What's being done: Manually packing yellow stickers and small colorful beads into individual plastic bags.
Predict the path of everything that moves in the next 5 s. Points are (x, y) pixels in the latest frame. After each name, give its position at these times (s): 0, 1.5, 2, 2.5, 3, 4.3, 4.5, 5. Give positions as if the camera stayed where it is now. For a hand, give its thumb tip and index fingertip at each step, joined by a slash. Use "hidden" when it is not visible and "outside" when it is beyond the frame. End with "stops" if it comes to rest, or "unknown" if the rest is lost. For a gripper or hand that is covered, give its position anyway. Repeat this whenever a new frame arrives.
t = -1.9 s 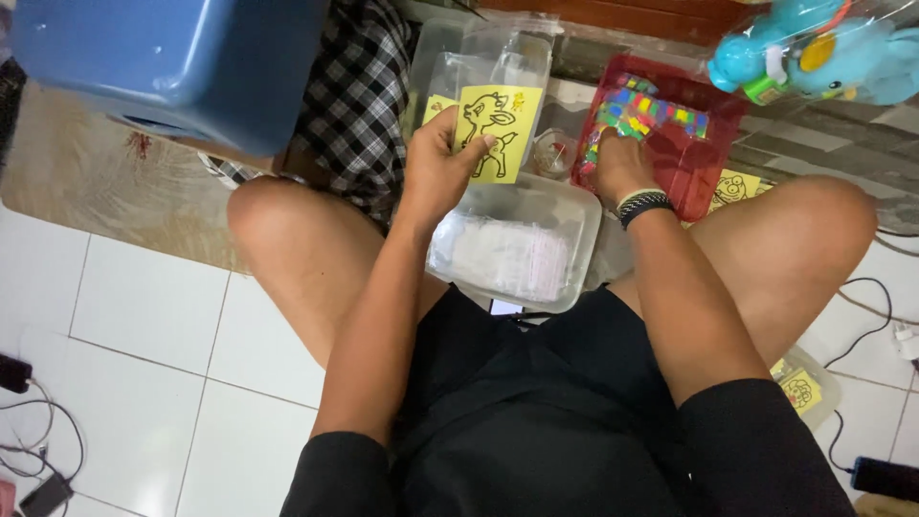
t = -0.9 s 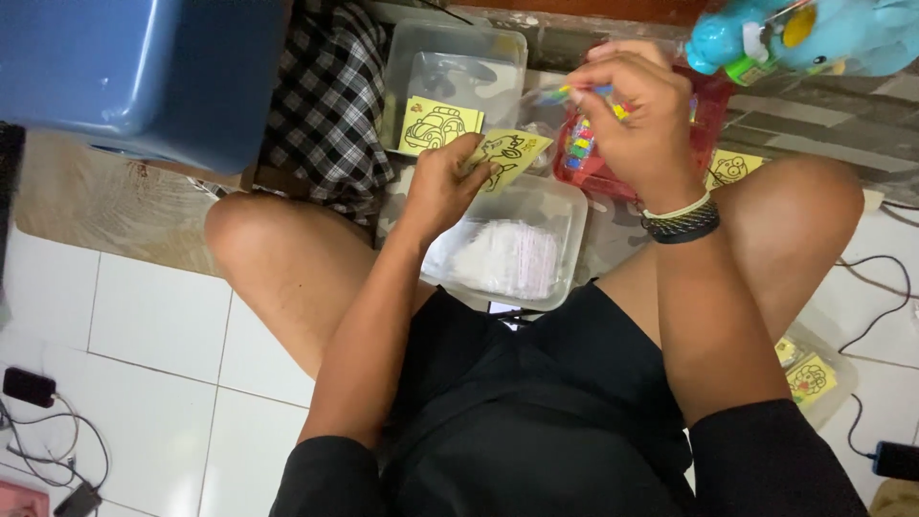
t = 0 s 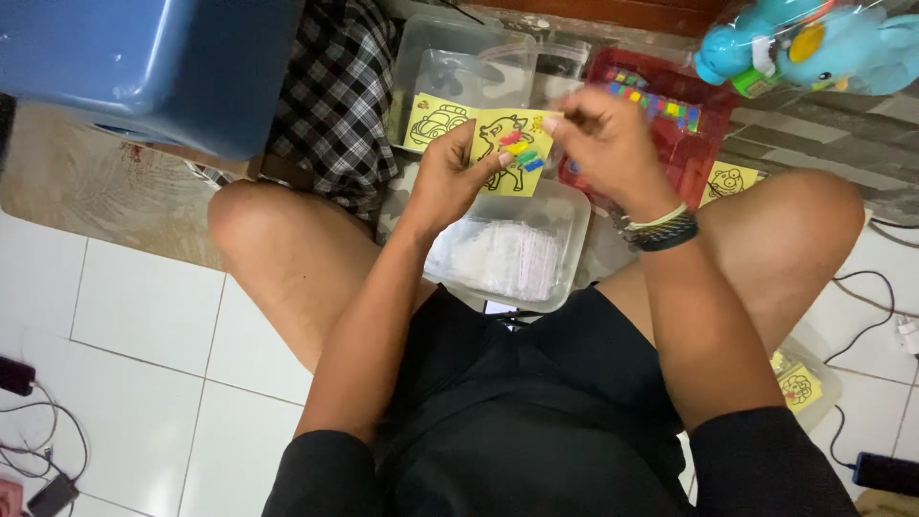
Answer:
yellow deer sticker in clear plastic bag: (511, 149) (463, 123) (463, 120) (464, 120) (466, 121) (521, 171) (515, 158) (516, 150)
small colorful bead packet: (523, 151) (480, 136) (481, 133) (482, 133) (484, 134) (527, 185) (520, 171) (519, 172)
thin wooden stick: hidden hidden hidden hidden (546, 146) (536, 120) hidden hidden
left hand: (506, 160)/(508, 146) (458, 126)/(456, 112) (458, 124)/(457, 113) (459, 124)/(459, 112) (460, 126)/(459, 115) (514, 173)/(515, 164) (509, 159)/(510, 149) (503, 150)/(504, 124)
right hand: (554, 121)/(553, 109) (541, 173)/(531, 173) (538, 168)/(531, 167) (552, 139)/(548, 135) (558, 133)/(548, 129) (548, 133)/(549, 116) (584, 96)/(601, 51) (542, 127)/(539, 134)

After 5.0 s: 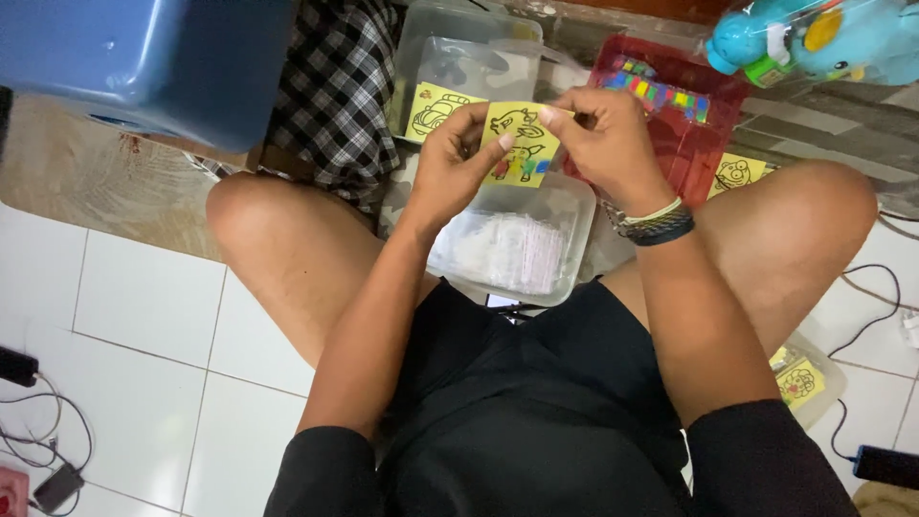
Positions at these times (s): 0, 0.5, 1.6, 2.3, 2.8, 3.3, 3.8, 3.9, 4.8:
yellow deer sticker in clear plastic bag: (520, 142) (521, 156) (512, 153) (513, 148) (509, 130) (510, 121) (508, 112) (514, 111) (526, 102)
small colorful bead packet: (523, 165) (522, 184) (519, 178) (519, 176) (520, 165) (518, 156) (520, 146) (526, 144) (545, 136)
left hand: (506, 143)/(508, 116) (495, 127)/(502, 125) (492, 131)/(496, 101) (482, 124)/(479, 123) (477, 120)/(478, 111) (475, 117)/(473, 112) (472, 111)/(468, 112) (473, 115)/(473, 114) (483, 119)/(484, 122)
right hand: (546, 119)/(543, 126) (553, 106)/(547, 127) (535, 132)/(524, 105) (546, 119)/(549, 120) (539, 122)/(544, 115) (538, 120)/(540, 114) (543, 114)/(545, 110) (547, 109)/(549, 108) (562, 96)/(566, 97)

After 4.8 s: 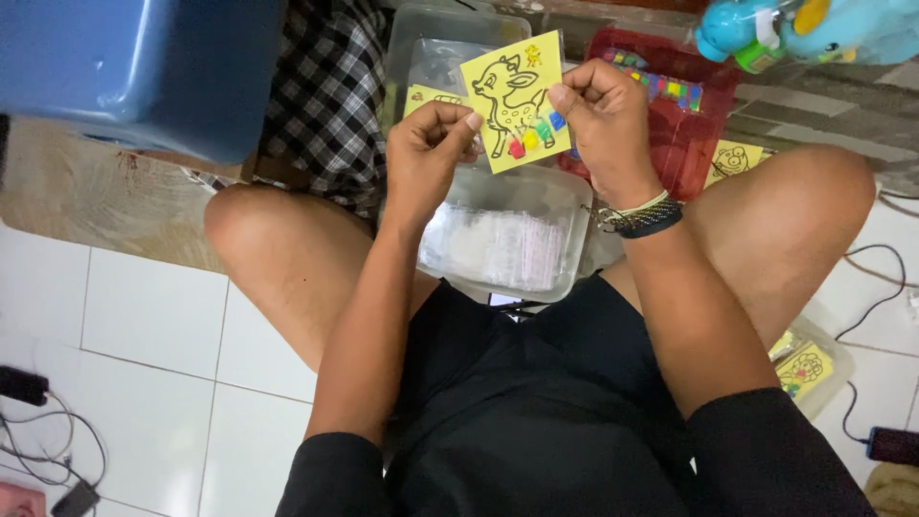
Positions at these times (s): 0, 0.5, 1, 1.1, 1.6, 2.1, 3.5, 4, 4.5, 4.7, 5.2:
yellow deer sticker in clear plastic bag: (517, 102) (750, 110) outside outside (712, 384) (693, 387) hidden hidden hidden hidden hidden
small colorful bead packet: (537, 135) (772, 128) outside (912, 438) (701, 397) (682, 400) hidden hidden hidden hidden hidden
clear plastic bag: hidden hidden hidden hidden hidden (489, 233) (508, 136) (500, 136) (503, 133) (505, 136) (492, 165)
left hand: (475, 121)/(476, 123) (504, 213)/(508, 192) (481, 233)/(485, 201) (482, 232)/(486, 206) (480, 227)/(482, 210) (480, 230)/(494, 212) (485, 147)/(482, 114) (486, 153)/(483, 131) (486, 146)/(483, 131) (482, 147)/(480, 133) (491, 172)/(496, 152)
right hand: (553, 94)/(557, 95) (811, 116)/(811, 114) outside outside (726, 398)/(723, 394) (758, 364)/(779, 361) (531, 124)/(533, 123) (536, 115)/(535, 118) (513, 132)/(517, 126) (529, 115)/(543, 85) (497, 157)/(506, 142)

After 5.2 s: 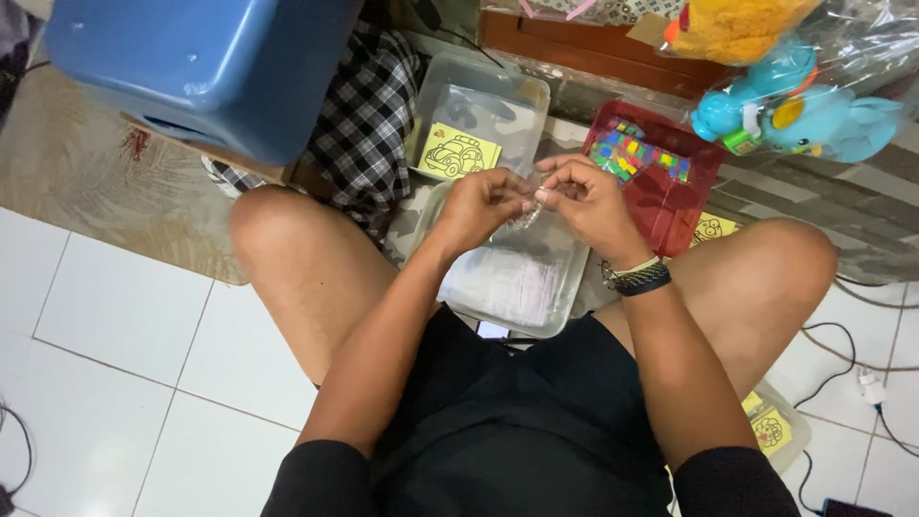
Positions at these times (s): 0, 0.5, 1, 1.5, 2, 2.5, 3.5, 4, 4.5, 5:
clear plastic bag: (527, 204) (435, 89) (426, 82) (417, 82) (523, 164) (538, 189) (539, 182) (528, 185) (522, 191) (520, 205)
yellow car sticker: (458, 154) (458, 154) (461, 166) (509, 134) (606, 90) (573, 123) (558, 148) (527, 193) (520, 199) (514, 217)
left hand: (525, 210)/(531, 193) (432, 131)/(427, 115) (423, 124)/(421, 108) (425, 125)/(423, 111) (507, 189)/(511, 177) (520, 206)/(522, 195) (526, 207)/(530, 196) (519, 202)/(517, 192) (517, 203)/(518, 189) (515, 202)/(522, 184)
right hand: (533, 197)/(542, 186) (494, 160)/(489, 144) (468, 175)/(477, 147) (550, 144)/(549, 137) (607, 153)/(691, 74) (602, 149)/(629, 76) (596, 154)/(609, 102) (561, 165)/(560, 143) (550, 181)/(556, 153) (535, 197)/(535, 173)

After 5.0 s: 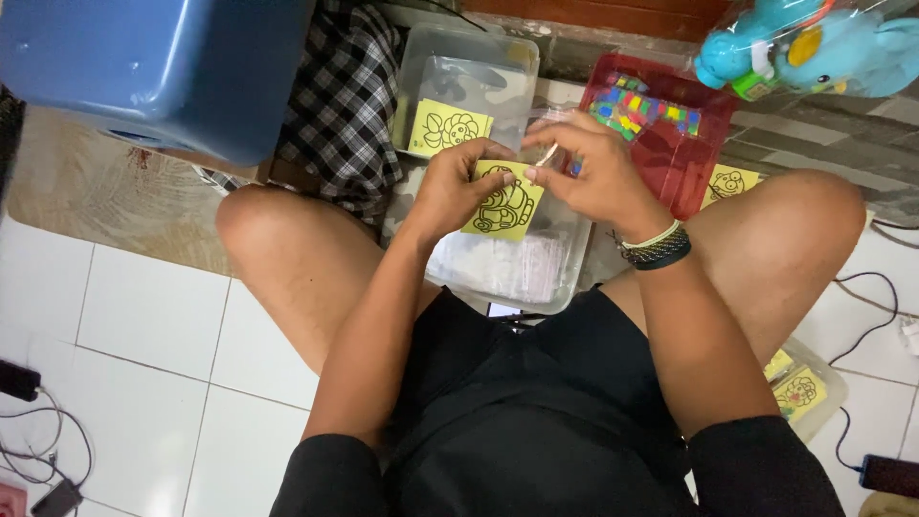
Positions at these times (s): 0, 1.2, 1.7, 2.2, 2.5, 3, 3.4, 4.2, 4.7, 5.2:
clear plastic bag: (510, 187) (483, 126) (482, 125) (485, 125) (489, 125) (520, 148) (528, 162) (518, 153) (522, 145) (499, 144)
yellow car sticker: (504, 200) (482, 148) (482, 147) (484, 148) (487, 148) (514, 168) (521, 174) (516, 166) (519, 171) (497, 166)
small colorful bead packet: hidden hidden hidden (611, 122) (618, 121) (609, 86) (560, 137) (540, 187) (543, 194) (521, 186)
left hand: (506, 183)/(511, 163) (471, 154)/(464, 145) (474, 152)/(470, 141) (475, 153)/(471, 143) (478, 154)/(475, 144) (501, 173)/(494, 161) (508, 181)/(502, 167) (506, 170)/(509, 158) (502, 157)/(486, 102) (486, 144)/(488, 111)
right hand: (524, 177)/(522, 152) (585, 149)/(604, 126) (592, 152)/(600, 133) (638, 120)/(631, 106) (641, 108)/(634, 103) (621, 89)/(633, 81) (569, 138)/(567, 118) (547, 137)/(546, 130) (553, 120)/(554, 136) (545, 126)/(562, 64)

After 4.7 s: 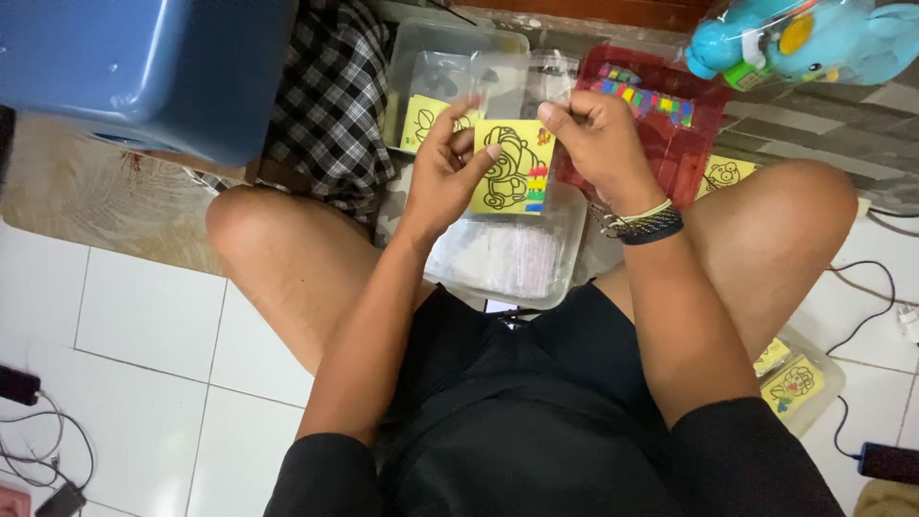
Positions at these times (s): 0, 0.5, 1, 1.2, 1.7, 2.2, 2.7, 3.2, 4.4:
clear plastic bag: (515, 141) (492, 140) (493, 159) (491, 163) (501, 159) (494, 134) (490, 115) (497, 171) (464, 140)
yellow car sticker: (513, 167) (490, 162) (492, 163) (490, 165) (501, 160) (493, 134) (489, 112) (497, 174) (464, 159)
small colorful bead packet: (537, 190) (515, 182) (516, 178) (513, 180) (530, 176) (525, 151) (519, 133) (524, 192) (488, 175)
left hand: (495, 153)/(478, 98) (479, 140)/(480, 106) (479, 143)/(479, 122) (477, 142)/(474, 132) (471, 138)/(467, 150) (463, 131)/(463, 127) (473, 141)/(467, 126) (481, 149)/(484, 125) (446, 139)/(447, 106)
right hand: (546, 114)/(547, 131) (537, 121)/(553, 57) (528, 139)/(520, 127) (526, 140)/(525, 134) (532, 129)/(537, 122) (527, 134)/(529, 124) (522, 131)/(528, 120) (525, 134)/(518, 120) (533, 132)/(542, 132)

